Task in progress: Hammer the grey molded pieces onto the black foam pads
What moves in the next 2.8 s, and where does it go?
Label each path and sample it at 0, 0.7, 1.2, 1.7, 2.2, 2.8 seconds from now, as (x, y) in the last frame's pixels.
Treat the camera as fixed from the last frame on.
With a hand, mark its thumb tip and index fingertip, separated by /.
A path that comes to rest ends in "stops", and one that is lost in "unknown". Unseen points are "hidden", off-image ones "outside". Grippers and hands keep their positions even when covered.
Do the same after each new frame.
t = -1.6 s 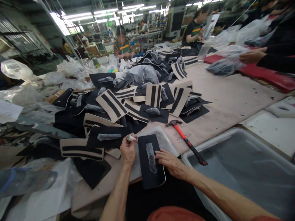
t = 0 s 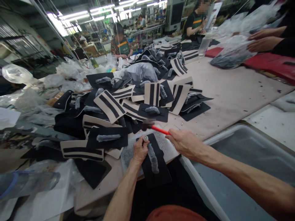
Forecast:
red and black claw hammer: (168, 133) (179, 136) (185, 138) (185, 138) (182, 133) (186, 144)
small punch with white grip: (145, 139) (144, 139) (131, 134) (138, 136) (145, 135) (149, 138)
black pad with wrapped handle and striped back: (155, 161) (155, 161) (150, 156) (154, 159) (157, 160) (157, 160)
left hand: (147, 141)/(148, 138) (147, 141)/(147, 137) (135, 132)/(132, 133) (143, 137)/(141, 134) (148, 136)/(147, 134) (151, 139)/(152, 137)

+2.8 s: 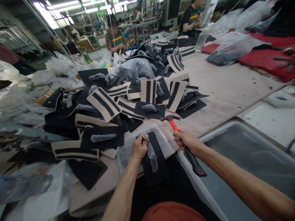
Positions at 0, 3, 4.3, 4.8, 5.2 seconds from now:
red and black claw hammer: (182, 142) (174, 133) (174, 133) hidden hidden
black pad with wrapped handle and striped back: hidden hidden hidden (109, 72) (112, 99)
right hand: (174, 132)/(174, 136) outside/(254, 148) (150, 89)/(152, 87) (113, 71)/(113, 63) (115, 100)/(116, 99)

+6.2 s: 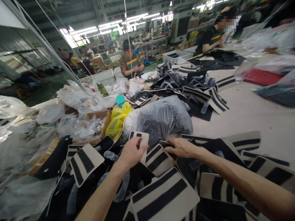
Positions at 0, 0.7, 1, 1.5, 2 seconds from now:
translucent plastic bag of dark parts: (160, 120) (162, 120) (161, 119) (163, 120) (167, 120)
left hand: (146, 149)/(142, 145) (150, 161)/(151, 154) (133, 139)/(133, 135) (124, 137)/(125, 135) (146, 122)/(143, 115)
right hand: (167, 149)/(169, 148) (147, 147)/(141, 139) (146, 136)/(146, 136) (164, 119)/(166, 124) (183, 118)/(184, 125)

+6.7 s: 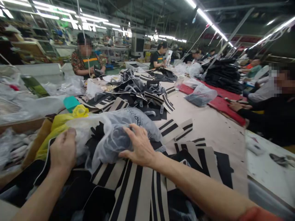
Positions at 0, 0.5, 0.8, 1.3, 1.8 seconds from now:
translucent plastic bag of dark parts: (118, 135) (124, 120) (134, 124) (163, 134) hidden
right hand: (118, 157)/(122, 129) (132, 133)/(132, 116) (165, 132)/(164, 123) (188, 142)/(182, 136) outside

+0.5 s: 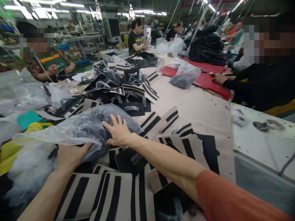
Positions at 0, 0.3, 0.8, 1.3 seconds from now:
translucent plastic bag of dark parts: (90, 131) (97, 135) (121, 151) hidden
right hand: (107, 141)/(103, 121) (148, 129)/(146, 118) (170, 137)/(164, 131) outside

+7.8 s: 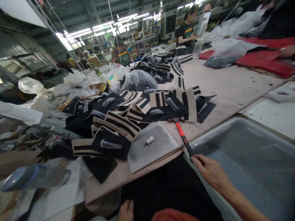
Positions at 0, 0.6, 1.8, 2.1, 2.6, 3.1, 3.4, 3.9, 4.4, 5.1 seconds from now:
red and black claw hammer: (183, 135) (184, 138) (183, 130) (183, 130) (183, 129) (182, 125) (182, 125) (182, 125) (182, 125) (184, 126)
small punch with white grip: (150, 141) hidden (129, 147) (147, 127) (148, 127) (146, 126) (146, 126) (147, 127) (150, 127) (153, 129)
black pad with wrapped handle and striped back: (123, 125) (123, 125) (159, 143) (163, 146) stops
left hand: (134, 200)/(136, 202) (155, 139)/(154, 139) (133, 143)/(129, 142) (151, 126)/(147, 124) (151, 125)/(149, 125) (148, 123)/(147, 125) (147, 124)/(147, 125) (148, 124)/(148, 125) (153, 126)/(152, 125) (156, 129)/(156, 127)
right hand: (193, 159)/(190, 161) (181, 133)/(183, 132) (168, 133)/(160, 134) (171, 138)/(163, 139) (179, 129)/(176, 127) (158, 129)/(158, 130) (156, 129)/(157, 132) (197, 161)/(202, 172) (215, 167)/(216, 169) (182, 135)/(182, 133)

